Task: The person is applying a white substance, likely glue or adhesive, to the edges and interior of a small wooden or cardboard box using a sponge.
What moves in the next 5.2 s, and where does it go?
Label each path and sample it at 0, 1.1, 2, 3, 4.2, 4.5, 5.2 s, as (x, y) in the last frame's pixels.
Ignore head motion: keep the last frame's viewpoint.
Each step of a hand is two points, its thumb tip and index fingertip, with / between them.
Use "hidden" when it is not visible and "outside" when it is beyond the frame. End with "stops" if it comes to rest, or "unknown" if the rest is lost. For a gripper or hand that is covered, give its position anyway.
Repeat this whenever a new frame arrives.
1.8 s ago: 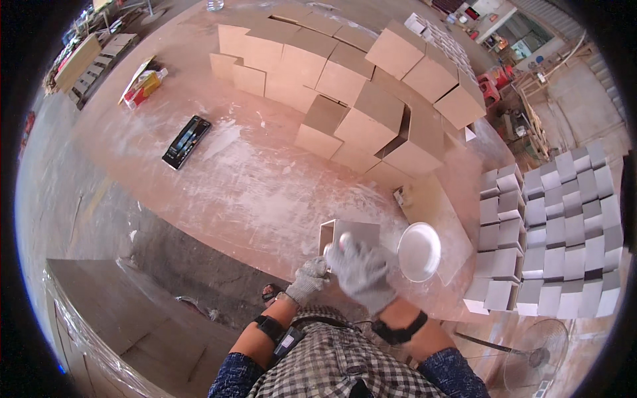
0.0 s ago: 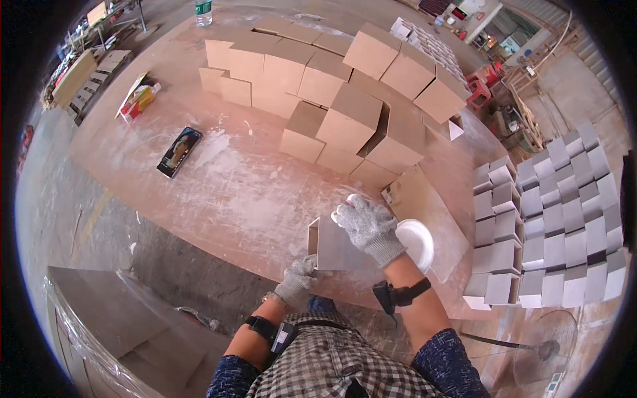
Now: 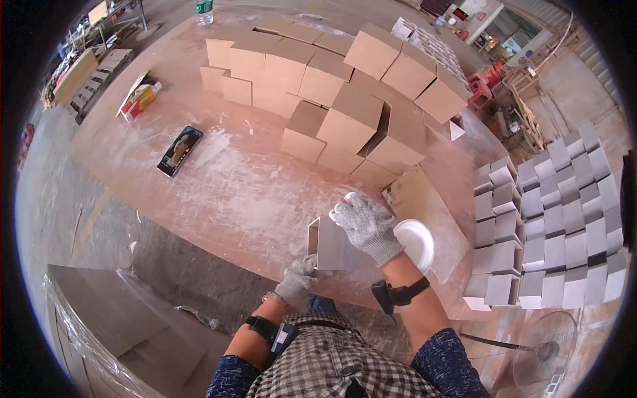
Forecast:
small open wooden box: (336, 244) (341, 239) (334, 242) (346, 239) (338, 264) (328, 263) (343, 254)
white applicator sponge: (340, 207) (312, 261) (349, 245) (352, 283) (390, 280) (374, 279) (372, 266)
left hand: (324, 275)/(325, 264) (323, 279)/(321, 267) (322, 275)/(328, 265) (328, 274)/(333, 257) (338, 258)/(338, 255) (305, 283)/(314, 262) (333, 286)/(337, 276)
right hand: (347, 220)/(341, 215) (322, 278)/(309, 264) (350, 262)/(340, 255) (349, 294)/(354, 285) (388, 283)/(392, 277) (372, 285)/(381, 278) (370, 276)/(376, 264)

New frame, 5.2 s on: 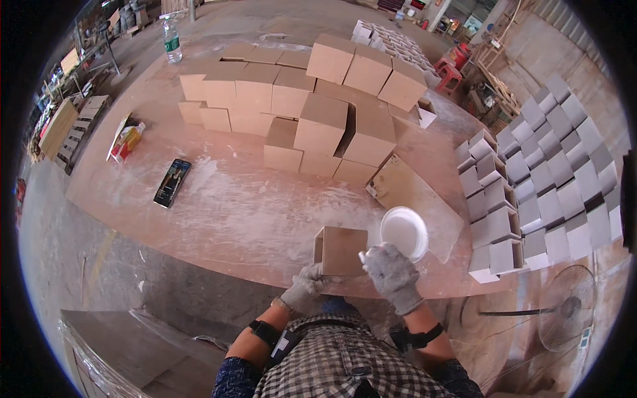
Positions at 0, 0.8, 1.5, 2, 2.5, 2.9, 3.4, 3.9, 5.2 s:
white applicator sponge: (368, 255) (364, 226) (369, 270) (358, 252) (355, 240) (346, 265) (334, 258) (332, 250) (366, 222)
right hand: (368, 264)/(372, 252) (364, 233)/(367, 229) (365, 280)/(368, 277) (360, 265)/(362, 260) (353, 250)/(354, 247) (345, 279)/(346, 274) (337, 269)/(336, 263) (336, 261)/(335, 258) (364, 232)/(364, 228)

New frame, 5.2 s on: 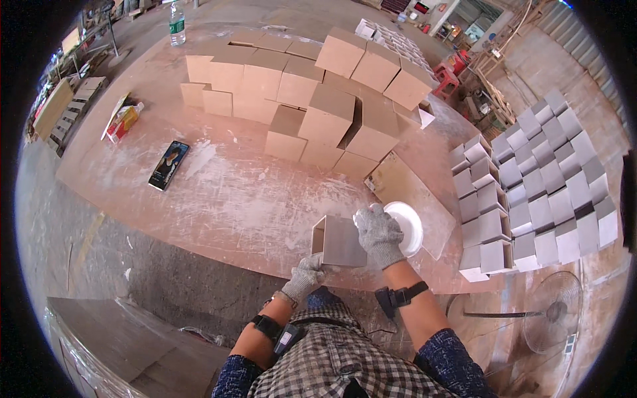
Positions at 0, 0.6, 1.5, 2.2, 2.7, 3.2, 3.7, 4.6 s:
small open wooden box: (339, 242) (339, 241) (336, 237) (339, 243) (339, 240) (326, 248) (296, 241) (293, 244)
white applicator sponge: (363, 215) (368, 242) (326, 248) (330, 282) (396, 268) (384, 253) (334, 219) (328, 225)
left hand: (326, 275)/(338, 264) (327, 274)/(335, 264) (332, 279)/(334, 266) (327, 273)/(330, 260) (331, 261)/(333, 249) (319, 261)/(322, 248) (310, 261)/(306, 250) (324, 272)/(318, 251)
right hand: (361, 225)/(361, 221) (367, 255)/(365, 245) (331, 262)/(320, 249) (336, 298)/(324, 286) (391, 276)/(399, 265) (380, 260)/(389, 250) (332, 228)/(332, 220) (322, 238)/(327, 222)

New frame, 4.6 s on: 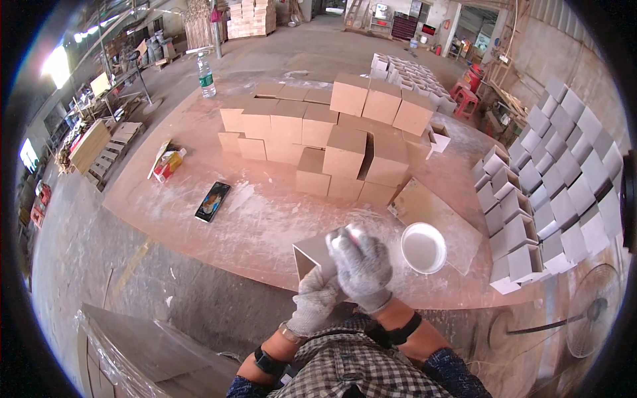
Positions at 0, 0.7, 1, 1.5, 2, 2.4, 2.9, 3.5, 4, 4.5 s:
small open wooden box: (318, 259) (340, 269) (333, 266) (323, 272) (316, 274) (315, 257) (307, 259) (320, 265) (329, 256) (331, 256)
white applicator sponge: (342, 237) (388, 223) (370, 237) (338, 249) (398, 243) (398, 252) (395, 259) (354, 271) (399, 267) (394, 278)
left hand: (345, 282)/(341, 265) (339, 281)/(339, 268) (338, 283)/(337, 267) (346, 290)/(345, 275) (314, 282)/(315, 267) (321, 287)/(318, 268) (303, 302)/(311, 288) (322, 309)/(328, 293) (326, 295)/(329, 285) (339, 291)/(341, 285)
right hand: (339, 249)/(340, 234) (393, 228)/(404, 214) (374, 240)/(390, 221) (336, 254)/(338, 249) (408, 233)/(407, 226) (422, 245)/(404, 236) (413, 250)/(400, 241) (357, 273)/(360, 259) (412, 259)/(409, 249) (398, 273)/(401, 266)

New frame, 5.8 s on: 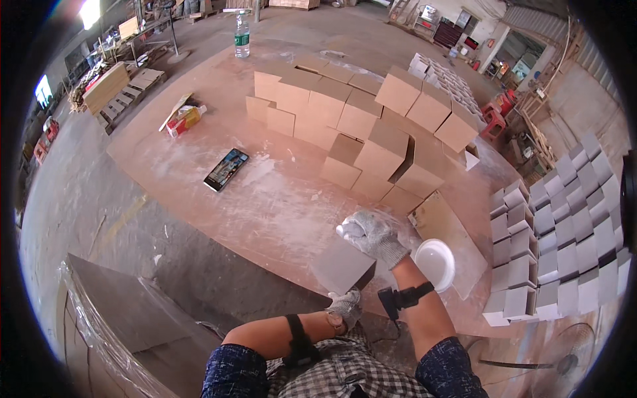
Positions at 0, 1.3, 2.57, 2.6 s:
small open wooden box: (343, 266) (351, 253) stops
white applicator sponge: (349, 229) (390, 256) (367, 278) (370, 283)
left hand: (344, 314)/(354, 299) (342, 278)/(354, 264) (334, 276)/(337, 270) (335, 275)/(337, 271)
right hand: (346, 237)/(347, 225) (387, 262)/(392, 252) (370, 289)/(366, 279) (369, 296)/(365, 286)

